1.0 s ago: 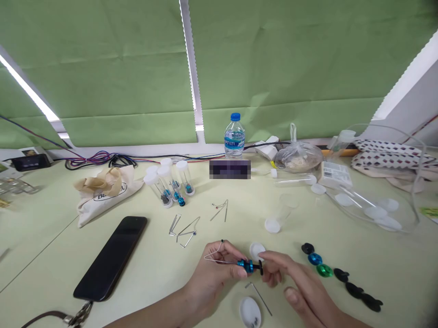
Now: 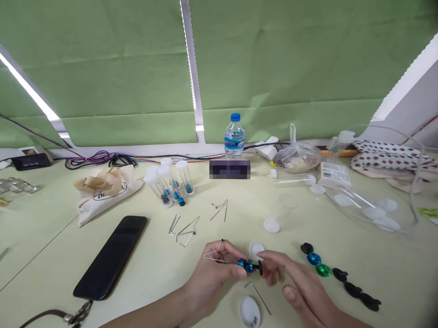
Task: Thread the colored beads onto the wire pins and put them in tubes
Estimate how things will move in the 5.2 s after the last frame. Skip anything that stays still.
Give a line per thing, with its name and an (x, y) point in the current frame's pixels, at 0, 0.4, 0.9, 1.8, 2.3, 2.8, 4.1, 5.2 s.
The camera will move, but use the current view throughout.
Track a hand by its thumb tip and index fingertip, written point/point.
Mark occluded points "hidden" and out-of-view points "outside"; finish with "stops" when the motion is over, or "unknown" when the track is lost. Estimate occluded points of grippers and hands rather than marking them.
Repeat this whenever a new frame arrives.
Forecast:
right hand: (286, 289)/(262, 260) (289, 293)/(263, 261) (288, 293)/(263, 261) (293, 299)/(264, 258) (293, 297)/(264, 256) (292, 296)/(264, 257) (294, 291)/(261, 260) (294, 288)/(263, 257)

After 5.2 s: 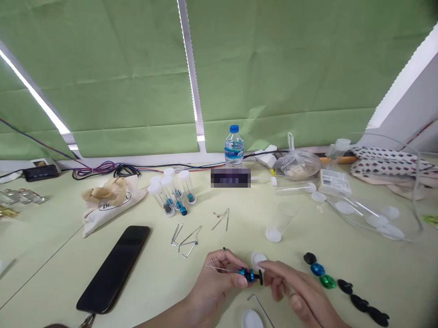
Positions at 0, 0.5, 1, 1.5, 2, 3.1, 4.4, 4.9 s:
right hand: (294, 298)/(263, 266) (294, 301)/(264, 267) (296, 310)/(265, 268) (298, 319)/(264, 270) (295, 306)/(264, 270) stops

